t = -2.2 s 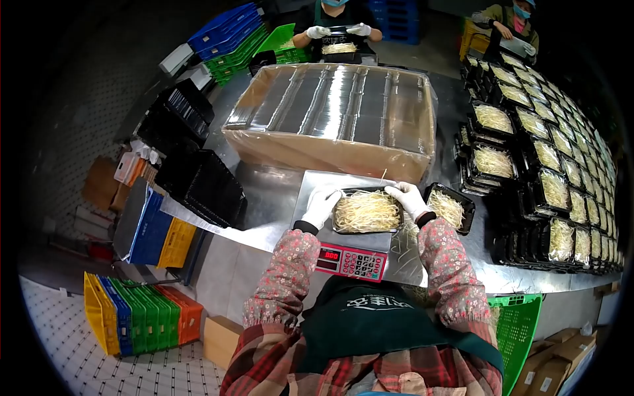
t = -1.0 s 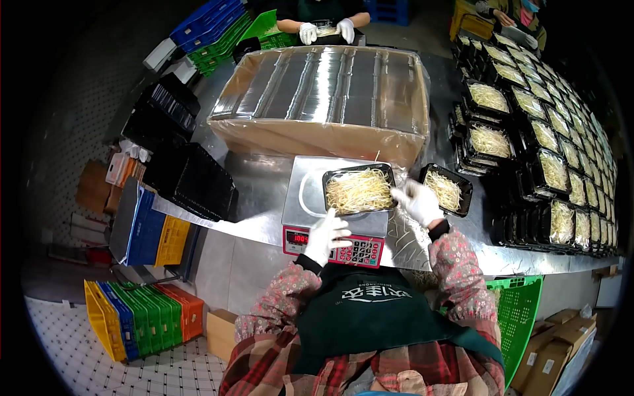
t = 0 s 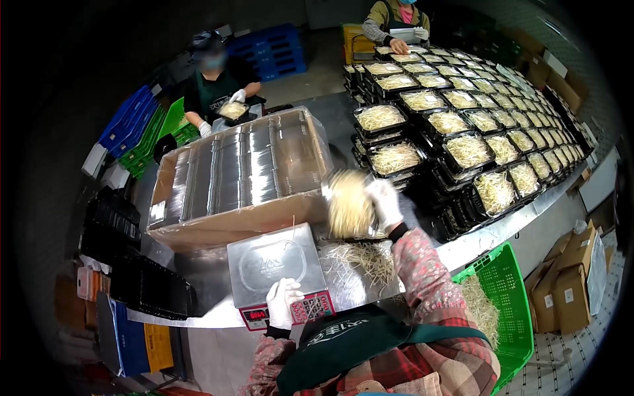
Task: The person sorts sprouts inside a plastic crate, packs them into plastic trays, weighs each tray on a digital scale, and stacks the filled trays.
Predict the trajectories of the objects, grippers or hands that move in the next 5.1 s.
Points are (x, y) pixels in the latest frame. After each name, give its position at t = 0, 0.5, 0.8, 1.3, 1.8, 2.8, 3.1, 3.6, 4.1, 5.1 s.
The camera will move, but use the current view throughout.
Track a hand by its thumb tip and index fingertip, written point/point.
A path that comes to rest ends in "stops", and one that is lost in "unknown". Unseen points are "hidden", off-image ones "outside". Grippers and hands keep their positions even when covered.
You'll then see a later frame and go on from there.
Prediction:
lidded black tray of sprouts: (350, 204) (400, 144) stops
left hand: (282, 280)/(291, 281) (271, 271)/(272, 268) (290, 246)/(272, 231) (396, 301)/(403, 277) (466, 299)/(466, 285) (458, 290)/(455, 289) (469, 299)/(474, 290) (473, 315)/(474, 310) (451, 342)/(470, 323) (456, 332)/(479, 325)
right hand: (366, 190)/(370, 187) (417, 149)/(415, 158) (434, 212)/(431, 210) (512, 352)/(511, 350) (466, 321)/(479, 318) (506, 319)/(511, 307) (495, 338)/(506, 326) (482, 341)/(484, 333) (464, 353)/(480, 333) (466, 347)/(487, 330)

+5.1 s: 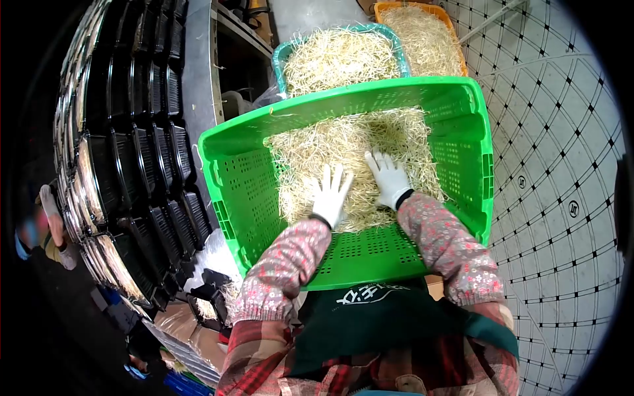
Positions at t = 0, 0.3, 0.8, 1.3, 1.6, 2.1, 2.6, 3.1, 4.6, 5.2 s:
black plastic tray of sprouts: (205, 308) (205, 308) (205, 308) (205, 308) (205, 308) (209, 298) (216, 355) (243, 372) stops
handful of bean sprouts: hidden (362, 182) (353, 175) (342, 193) (341, 198) (344, 179) (213, 371) (239, 372) (237, 369) (241, 374)
left hand: (346, 214)/(351, 172) (355, 195)/(342, 176) (331, 215)/(331, 183) (234, 278)/(232, 268) (219, 337)/(213, 337) (219, 314)/(221, 316) (216, 362)/(208, 367) (245, 378)/(236, 380) (239, 369)/(230, 369) (259, 385)/(245, 391)
right hand: (380, 200)/(370, 153) (383, 179)/(376, 171) (370, 180)/(365, 158) (348, 205)/(342, 166) (348, 201)/(339, 168) (352, 195)/(347, 166) (214, 365)/(203, 364) (248, 373)/(239, 373) (223, 363)/(220, 359) (236, 377)/(230, 376)

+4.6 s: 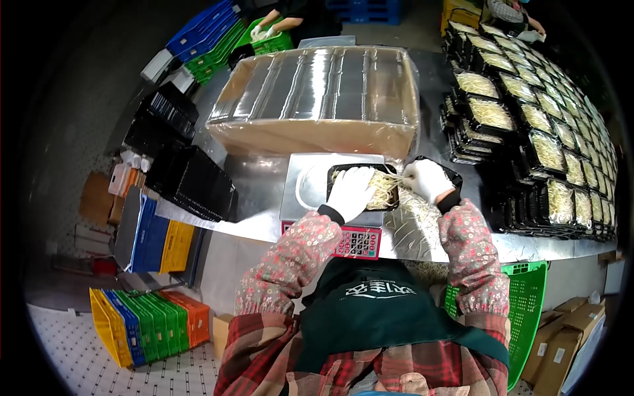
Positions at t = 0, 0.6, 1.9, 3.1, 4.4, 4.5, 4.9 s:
clear plastic lid: hidden hidden hidden (386, 101) (291, 141) (278, 135) (318, 132)
handful of bean sprouts: (374, 188) (361, 187) stops
left hand: (371, 189)/(370, 172) (332, 207)/(311, 168) (273, 193)/(267, 183) (302, 170)/(311, 160) (283, 155)/(290, 143) (279, 160)/(282, 150) (305, 152)/(310, 142)
right hand: (405, 180)/(408, 179) (376, 188)/(373, 172) (396, 103)/(399, 92) (396, 104)/(395, 99) (380, 189)/(380, 180) (390, 186)/(387, 176) (399, 199)/(398, 191)

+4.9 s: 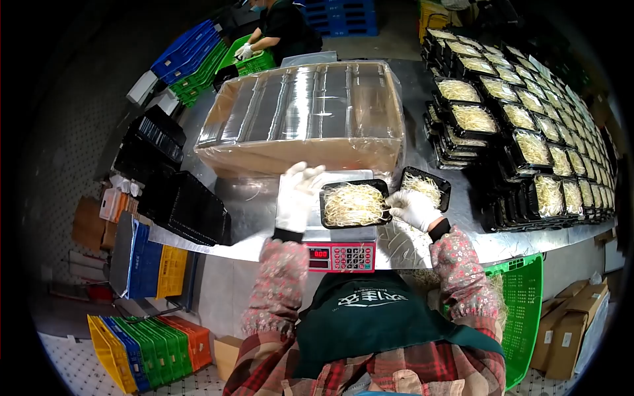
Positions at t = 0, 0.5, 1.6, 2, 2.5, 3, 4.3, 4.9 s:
black plastic tray of sprouts: (355, 204) (355, 204) (356, 205) (350, 193) (350, 193) (344, 189) (462, 77) (461, 76)
clear plastic lid: (312, 158) (368, 152) (355, 202) (350, 192) (350, 192) (344, 187) (462, 75) (462, 76)
handful of bean sprouts: (355, 204) (355, 204) (356, 206) (350, 194) (350, 194) (342, 192) (462, 77) (461, 76)
left hand: (297, 174)/(301, 164) (328, 160)/(336, 156) (327, 195)/(327, 188) (327, 221)/(328, 222) (316, 214)/(321, 220) (354, 217)/(359, 217) (336, 219)/(343, 222) (405, 229)/(409, 219)
right hand: (391, 212)/(389, 204) (429, 171)/(433, 148) (377, 181)/(378, 183) (391, 203)/(393, 205) (379, 201)/(386, 204) (316, 186)/(324, 167) (483, 89)/(477, 95) (497, 293)/(498, 289)

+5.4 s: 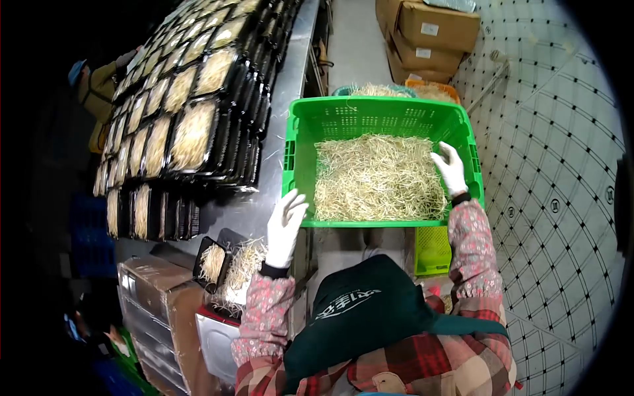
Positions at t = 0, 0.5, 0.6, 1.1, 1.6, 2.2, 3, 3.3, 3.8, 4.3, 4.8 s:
left hand: (301, 211)/(295, 193) (340, 203)/(332, 209) (346, 204)/(337, 211) (342, 182)/(354, 186) (363, 154)/(354, 156) (379, 160)/(378, 161) (350, 172)/(341, 169) (363, 166)/(372, 168) (382, 162)/(378, 151) (381, 170)/(377, 157) (388, 185)/(377, 163)
right hand: (431, 157)/(439, 145) (360, 189)/(363, 167) (356, 186)/(359, 167) (350, 185)/(353, 179) (403, 148)/(406, 142) (382, 163)/(379, 160) (409, 158)/(415, 157) (377, 163)/(376, 156) (390, 160)/(391, 153) (391, 161)/(393, 152) (403, 183)/(395, 160)

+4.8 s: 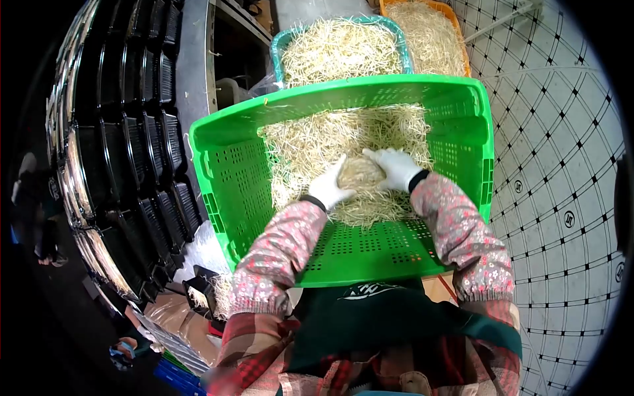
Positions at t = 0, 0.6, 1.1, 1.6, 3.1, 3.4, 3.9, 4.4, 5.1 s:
black plastic tray of sprouts: (198, 297) (198, 297) (198, 297) (198, 297) (217, 367) (231, 372) stops
handful of bean sprouts: (361, 174) (361, 179) (360, 162) (345, 181) (216, 375) (231, 374) (229, 369) (227, 366) (231, 370)
left hand: (357, 199)/(341, 160) (346, 194)/(340, 168) (344, 203)/(349, 175) (262, 260)/(259, 249) (222, 368)/(212, 368) (235, 370)/(228, 373) (232, 367)/(221, 367) (234, 365)/(224, 365) (237, 391)/(232, 386)
right hand: (378, 193)/(366, 154) (384, 181)/(374, 156) (378, 177)/(380, 142) (348, 189)/(351, 152) (217, 369)/(210, 369) (233, 368)/(226, 370) (227, 362)/(218, 361) (215, 359)/(213, 357) (212, 358)/(190, 362)

